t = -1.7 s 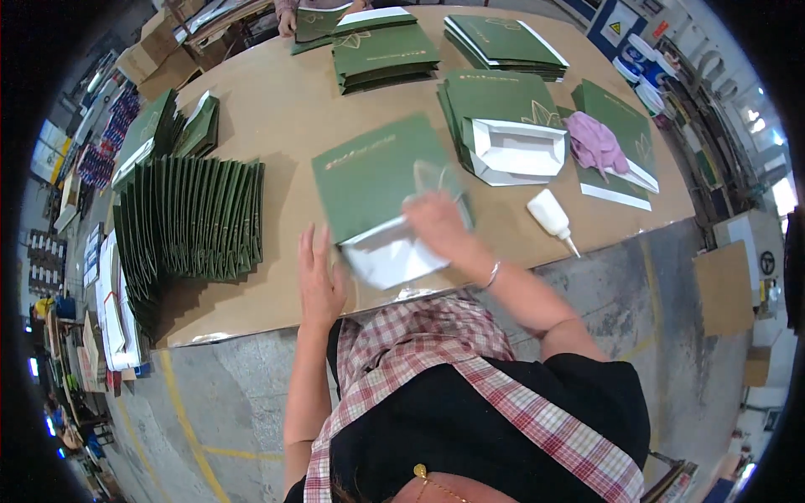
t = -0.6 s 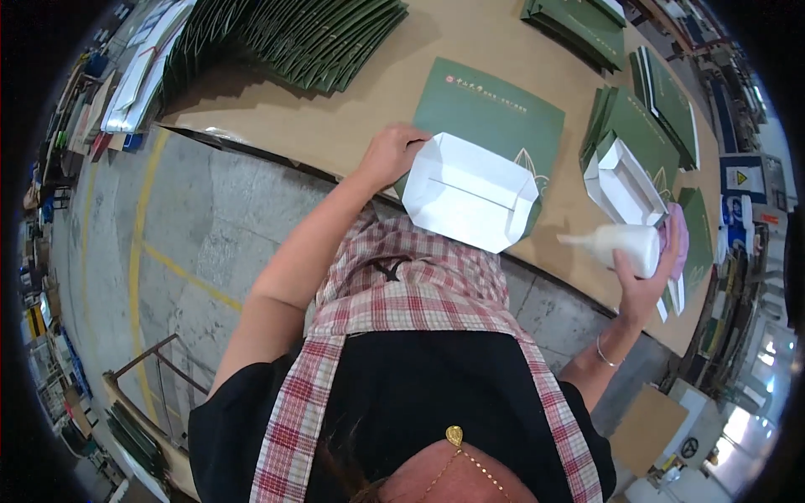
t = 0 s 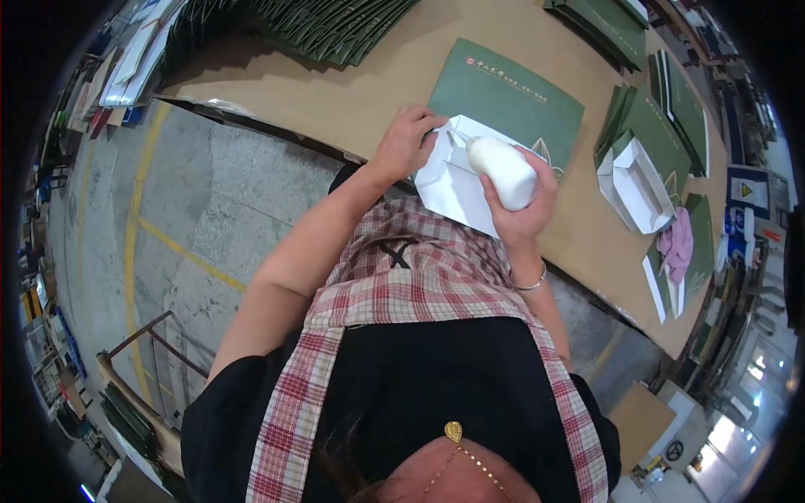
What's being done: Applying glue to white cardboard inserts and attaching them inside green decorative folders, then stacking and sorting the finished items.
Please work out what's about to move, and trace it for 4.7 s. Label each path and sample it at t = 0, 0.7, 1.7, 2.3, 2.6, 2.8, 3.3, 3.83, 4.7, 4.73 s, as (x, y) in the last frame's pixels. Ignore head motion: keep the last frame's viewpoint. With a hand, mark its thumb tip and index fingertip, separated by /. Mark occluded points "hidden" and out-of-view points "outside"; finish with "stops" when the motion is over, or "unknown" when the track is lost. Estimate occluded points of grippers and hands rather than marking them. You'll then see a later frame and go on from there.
white glue bottle: (502, 170) (496, 158) (595, 218) (580, 228) (579, 220) (584, 234) (547, 216) (495, 192) (494, 201) (495, 202)
right hand: (481, 179)/(528, 154) (477, 166)/(514, 142) (580, 220)/(628, 223) (566, 229)/(606, 224) (565, 223)/(606, 216) (570, 233)/(612, 228) (538, 222)/(586, 211) (478, 198)/(523, 174) (479, 204)/(516, 179) (480, 206)/(516, 180)

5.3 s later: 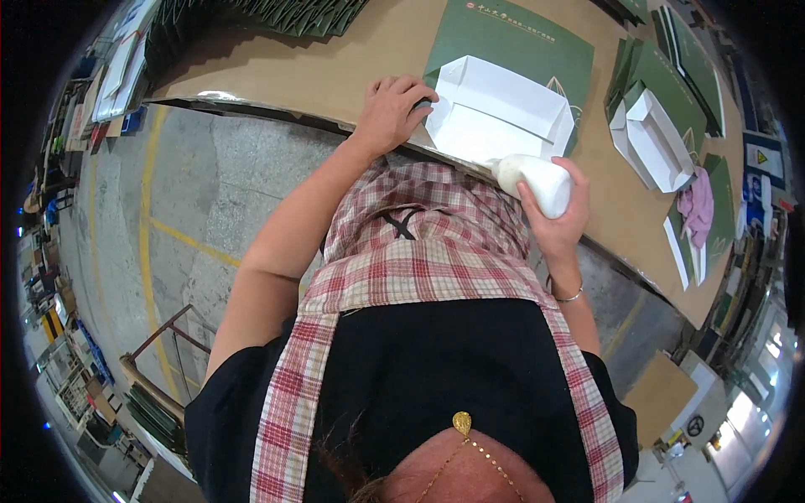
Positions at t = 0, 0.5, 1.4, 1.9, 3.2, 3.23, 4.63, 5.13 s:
white glue bottle: (533, 182) (569, 200) (580, 172) (586, 215) (542, 205) (540, 203) (634, 220) (634, 220)
left hand: (427, 111)/(433, 98) (427, 109)/(432, 98) (508, 146)/(541, 148) (506, 145)/(535, 149) (495, 125)/(530, 145) (495, 126)/(530, 146) (496, 126)/(534, 149) (417, 66)/(447, 50)
right hand: (520, 185)/(556, 161) (560, 198)/(597, 182) (601, 180)/(592, 161) (578, 215)/(618, 212) (536, 205)/(577, 193) (533, 204)/(574, 191) (576, 145)/(587, 127) (558, 134)/(554, 115)

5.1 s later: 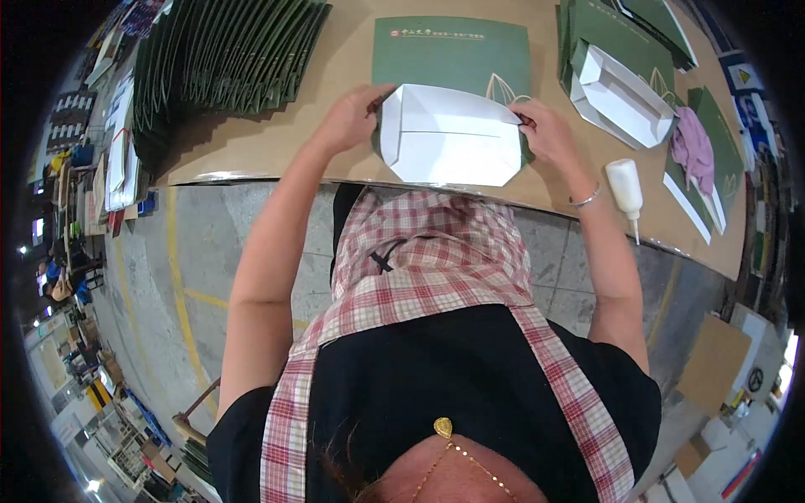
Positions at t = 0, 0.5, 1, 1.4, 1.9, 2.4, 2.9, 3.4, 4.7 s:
green paper bag with white bottom flaps: (452, 96) (451, 94) (452, 98) (456, 118) stops
left hand: (365, 108)/(387, 84) (376, 111)/(387, 99) (380, 148)/(389, 134) (379, 191)/(384, 171) (388, 178)/(383, 170) (432, 190)/(456, 161) (434, 198)/(458, 165) (430, 198)/(455, 161) (437, 208)/(464, 166)
right hand: (522, 126)/(510, 109) (524, 128)/(512, 109) (530, 147)/(514, 129) (513, 220)/(512, 169) (510, 194)/(515, 172) (511, 183)/(516, 167) (519, 187)/(542, 190) (520, 178)/(534, 174) (494, 175)/(501, 155)

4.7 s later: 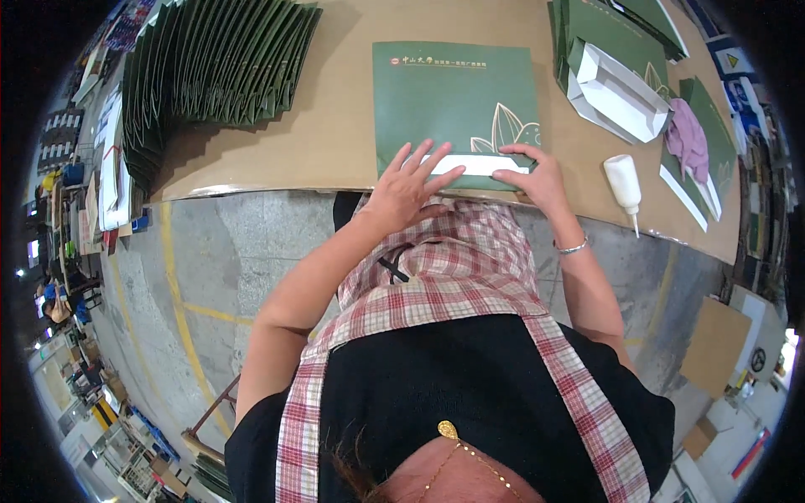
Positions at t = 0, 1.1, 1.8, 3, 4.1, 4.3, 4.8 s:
green paper bag with white bottom flaps: (455, 116) (456, 115) (455, 104) (305, 49) (299, 61) stops
white glue bottle: (623, 184) (623, 184) (623, 184) (623, 184) (625, 182) (620, 174) (546, 157)
green paper bag with white bottom flaps: (616, 70) (616, 70) (616, 70) (616, 70) (468, 106) (457, 101) (462, 107)
left hand: (441, 212)/(467, 170) (437, 209)/(468, 175) (306, 100)/(313, 81) (289, 112)/(291, 99) (400, 144)/(407, 135) (396, 128)/(392, 124) (393, 128)/(392, 119)
right hand: (497, 177)/(503, 156) (505, 170)/(530, 117) (513, 150)/(509, 120) (420, 62)/(415, 41) (617, 179)/(636, 152) (613, 180)/(627, 150) (534, 176)/(588, 125)

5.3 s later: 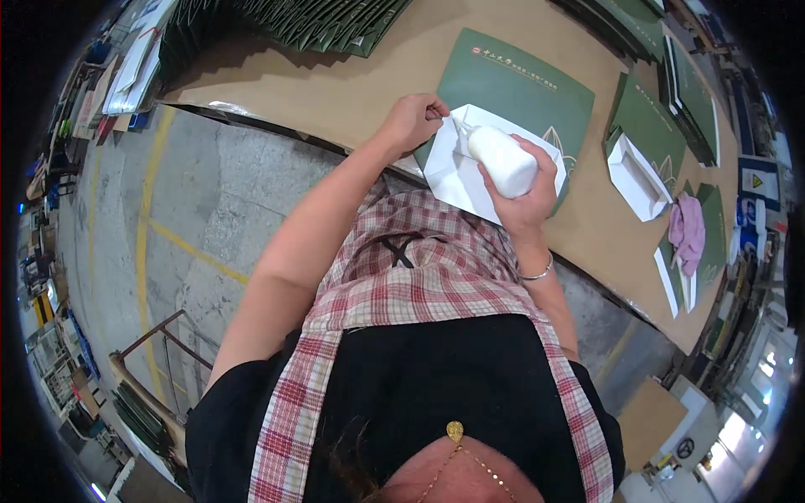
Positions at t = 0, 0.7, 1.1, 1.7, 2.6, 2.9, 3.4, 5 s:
white glue bottle: (502, 158) (496, 160) (501, 160) (607, 241) (596, 223) (602, 222) (511, 155) (622, 232)
right hand: (479, 168)/(523, 142) (480, 169)/(515, 143) (485, 167)/(523, 142) (587, 241)/(633, 244) (574, 224)/(615, 214) (578, 221)/(624, 218) (487, 159)/(536, 138) (600, 229)/(642, 233)

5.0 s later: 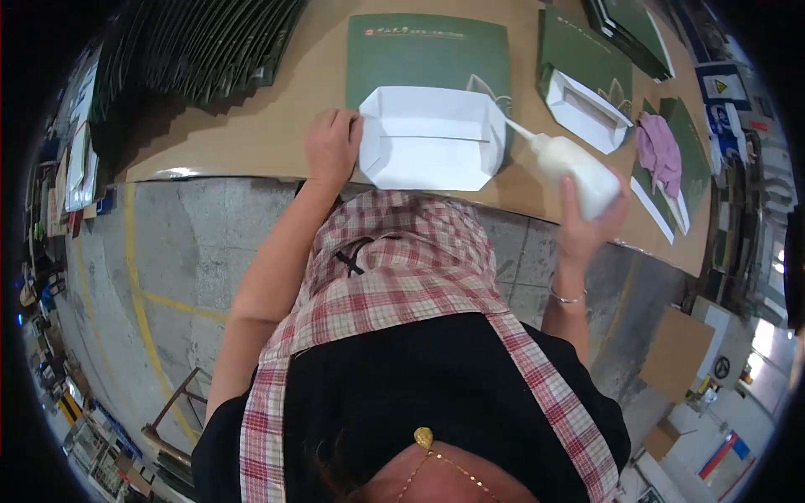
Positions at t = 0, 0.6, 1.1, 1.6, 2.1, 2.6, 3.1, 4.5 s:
white glue bottle: (576, 174) (442, 178) (431, 172) (442, 185) (459, 185) (470, 183) (507, 193) (541, 152)
left hand: (360, 122)/(353, 121) (369, 151)/(366, 134) (369, 150)/(367, 135) (367, 149)/(365, 135) (373, 145)/(372, 131) (375, 140)/(376, 126) (371, 140)/(372, 126) (452, 148)/(477, 139)
right hand: (554, 177)/(603, 167) (427, 190)/(464, 151) (417, 187)/(448, 147) (428, 197)/(456, 157) (445, 197)/(475, 159) (457, 195)/(485, 159) (494, 199)/(525, 169) (554, 157)/(553, 142)

